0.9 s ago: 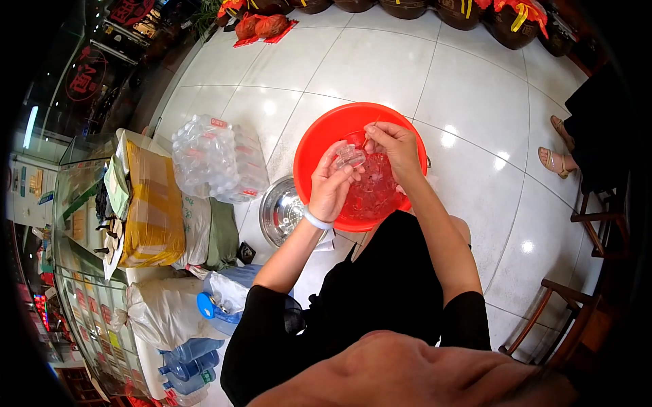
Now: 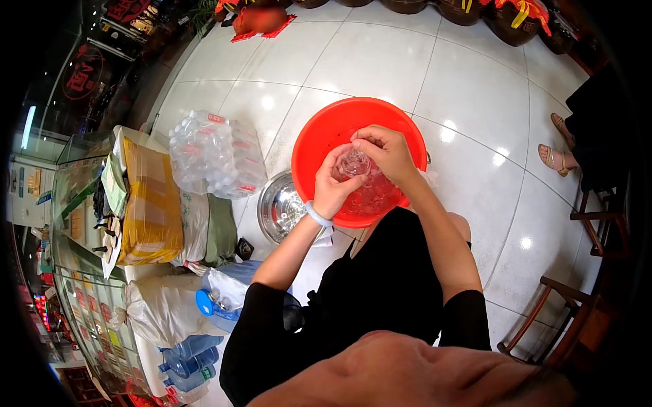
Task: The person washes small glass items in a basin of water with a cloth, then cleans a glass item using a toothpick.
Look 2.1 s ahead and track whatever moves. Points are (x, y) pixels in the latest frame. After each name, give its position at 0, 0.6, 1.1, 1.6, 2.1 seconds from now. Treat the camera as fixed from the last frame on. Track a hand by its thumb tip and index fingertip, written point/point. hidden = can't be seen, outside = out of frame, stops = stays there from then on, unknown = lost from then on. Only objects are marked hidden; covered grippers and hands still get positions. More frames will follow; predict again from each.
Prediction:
left hand: (365, 179)/(353, 145) (345, 161)/(357, 154) (339, 151)/(362, 154) stops

